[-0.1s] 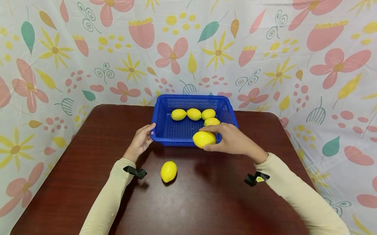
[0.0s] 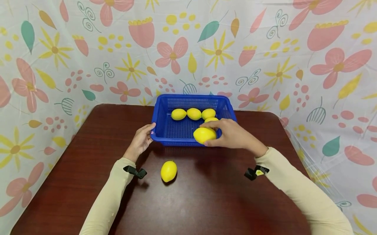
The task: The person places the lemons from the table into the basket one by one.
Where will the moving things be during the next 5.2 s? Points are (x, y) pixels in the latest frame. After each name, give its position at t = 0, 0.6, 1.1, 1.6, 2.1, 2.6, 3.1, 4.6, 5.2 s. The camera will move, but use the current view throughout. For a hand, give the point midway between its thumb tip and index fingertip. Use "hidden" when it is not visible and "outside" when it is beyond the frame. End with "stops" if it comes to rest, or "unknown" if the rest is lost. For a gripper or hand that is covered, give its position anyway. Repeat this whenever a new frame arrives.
yellow lemon: (204, 135) (201, 124) (197, 117) (195, 117) (194, 121) (195, 125) stops
right hand: (208, 136) (205, 124) (201, 117) (200, 117) (198, 121) (199, 122) (202, 113) (177, 166) (173, 169)

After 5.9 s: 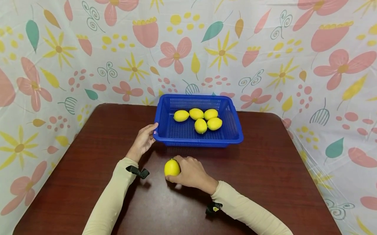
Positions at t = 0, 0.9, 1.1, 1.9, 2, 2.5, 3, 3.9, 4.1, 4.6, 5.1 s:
yellow lemon: (173, 170) (179, 150) (181, 142) (187, 119) (188, 117) (187, 115) (185, 118) (183, 127) (183, 127) (188, 124) (188, 124)
right hand: (176, 168) (183, 149) (185, 141) (191, 117) (191, 116) (190, 115) (188, 118) (187, 124) (188, 122) (196, 115) (223, 113)

